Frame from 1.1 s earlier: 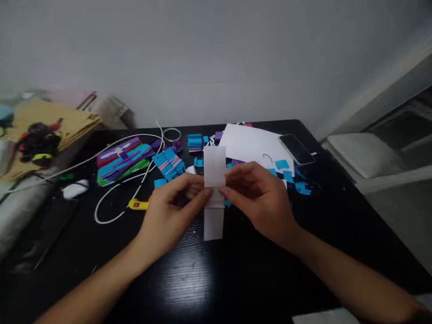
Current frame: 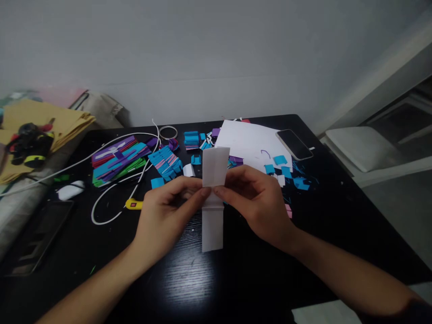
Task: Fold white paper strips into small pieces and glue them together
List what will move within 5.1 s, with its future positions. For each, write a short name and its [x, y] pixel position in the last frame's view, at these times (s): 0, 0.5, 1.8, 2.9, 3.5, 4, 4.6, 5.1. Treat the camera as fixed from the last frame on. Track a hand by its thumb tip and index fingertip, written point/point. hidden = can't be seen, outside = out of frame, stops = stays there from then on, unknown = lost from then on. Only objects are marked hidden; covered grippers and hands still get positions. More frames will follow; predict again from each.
folded white paper strip: [214, 198] [214, 202] [220, 210] [213, 192] [213, 194] [213, 194] [215, 202] [214, 209]
left hand: [209, 190]/[210, 188] [207, 191]/[208, 192] [198, 182]/[207, 184] [196, 197]/[209, 193] [203, 199]/[210, 194] [200, 198]/[208, 193] [199, 195]/[214, 193] [204, 187]/[206, 187]
right hand: [212, 190]/[218, 184] [213, 192]/[216, 188] [221, 189]/[218, 189] [211, 203]/[210, 184] [217, 202]/[211, 196] [218, 196]/[216, 188] [217, 193]/[218, 190] [226, 194]/[211, 187]

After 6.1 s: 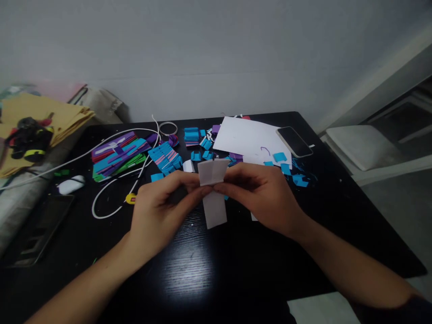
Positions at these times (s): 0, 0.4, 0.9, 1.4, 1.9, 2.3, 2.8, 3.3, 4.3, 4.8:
folded white paper strip: [213, 191] [210, 183] [208, 181] [211, 186] [212, 191] [213, 196] [212, 205] [211, 202] [213, 201] [213, 204]
left hand: [207, 190]/[206, 185] [209, 185]/[204, 186] [205, 186]/[204, 184] [210, 191]/[203, 192] [207, 192]/[206, 192] [209, 193]/[206, 195] [209, 197]/[208, 203] [210, 195]/[207, 202] [204, 196]/[206, 205] [206, 198]/[203, 210]
right hand: [212, 188]/[210, 180] [214, 189]/[219, 174] [217, 186]/[219, 182] [214, 189]/[217, 180] [211, 191]/[216, 188] [214, 190]/[216, 192] [216, 199]/[216, 200] [212, 195]/[214, 197] stops

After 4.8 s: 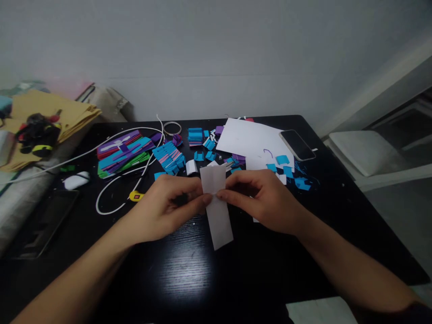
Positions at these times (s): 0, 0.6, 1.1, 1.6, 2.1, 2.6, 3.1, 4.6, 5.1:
folded white paper strip: [217, 204] [215, 196] [215, 190] [214, 187] [212, 187] [206, 179] [208, 180] [203, 174] [205, 178]
left hand: [210, 198]/[206, 209] [208, 191]/[198, 203] [209, 190]/[200, 199] [208, 191]/[200, 200] [208, 191]/[202, 192] [206, 185]/[195, 193] [207, 184]/[196, 194] [205, 182]/[203, 182] [206, 180]/[203, 182]
right hand: [215, 198]/[217, 199] [217, 188]/[216, 189] [216, 188]/[217, 186] [215, 189]/[217, 192] [216, 189]/[217, 189] outside [265, 317]/[264, 281] [211, 193]/[212, 182] [211, 193]/[215, 193]

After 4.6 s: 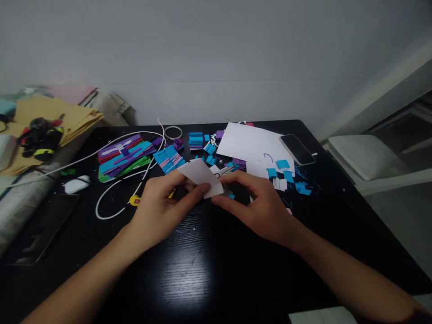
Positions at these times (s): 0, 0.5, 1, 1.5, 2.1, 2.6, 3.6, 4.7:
folded white paper strip: [204, 179] [206, 184] [205, 185] [201, 177] [206, 183] [204, 181] [219, 204] [213, 185]
left hand: [206, 187]/[203, 187] [206, 185]/[204, 187] [202, 179]/[197, 181] [202, 180]/[197, 182] [203, 180]/[199, 182] [202, 179]/[198, 180] [211, 191]/[214, 184] [205, 191]/[212, 188]
right hand: [212, 199]/[212, 187] [212, 199]/[215, 198] [215, 201]/[216, 201] [210, 203]/[205, 186] [212, 196]/[208, 195] [210, 205]/[207, 193] [217, 188]/[219, 183] [217, 187]/[216, 184]

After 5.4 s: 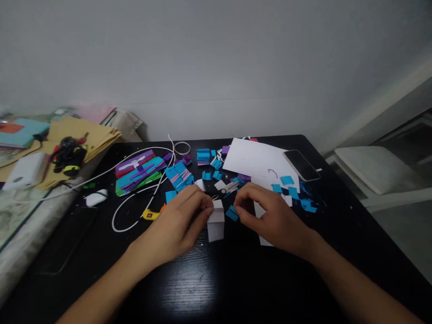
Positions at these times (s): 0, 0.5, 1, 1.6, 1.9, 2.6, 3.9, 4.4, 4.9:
folded white paper strip: [215, 219] [225, 230] [224, 208] [222, 209] [223, 202] [225, 232] [222, 228] [220, 227] [219, 226]
left hand: [210, 211]/[213, 215] [216, 220]/[218, 224] [217, 210]/[221, 208] [225, 209]/[225, 217] [223, 208]/[224, 213] [214, 208]/[220, 213] [215, 217]/[221, 219] [213, 212]/[216, 219] [211, 210]/[215, 217]
right hand: [235, 207]/[236, 213] [227, 217]/[228, 222] [233, 199]/[234, 204] [231, 207]/[234, 204] [228, 209]/[235, 194] [227, 209]/[225, 208] [226, 214]/[225, 218] [226, 209]/[227, 216] [226, 209]/[226, 213]

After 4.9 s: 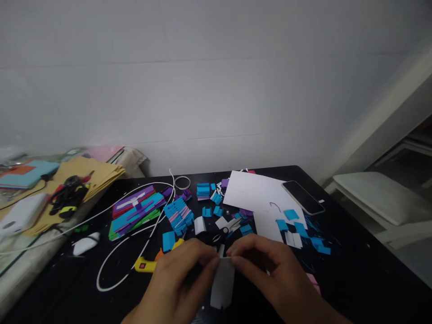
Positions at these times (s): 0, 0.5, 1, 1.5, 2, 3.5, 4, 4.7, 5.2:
folded white paper strip: [223, 281] [225, 255] [225, 253] [227, 249] [226, 249] [237, 295] [238, 296] [243, 319] [241, 313]
left hand: [213, 259]/[218, 269] [218, 261]/[213, 242] [220, 269]/[223, 248] [220, 269]/[224, 242] [212, 251]/[215, 248] [219, 274]/[225, 263] [219, 273]/[225, 264] [222, 285]/[233, 278] [220, 283]/[228, 281]
right hand: [229, 257]/[229, 262] [236, 242]/[236, 230] [238, 245]/[227, 227] [237, 244]/[233, 225] [233, 245]/[230, 225] [229, 265]/[225, 256] [228, 270]/[228, 257] [231, 279]/[226, 269] [230, 276]/[226, 267]

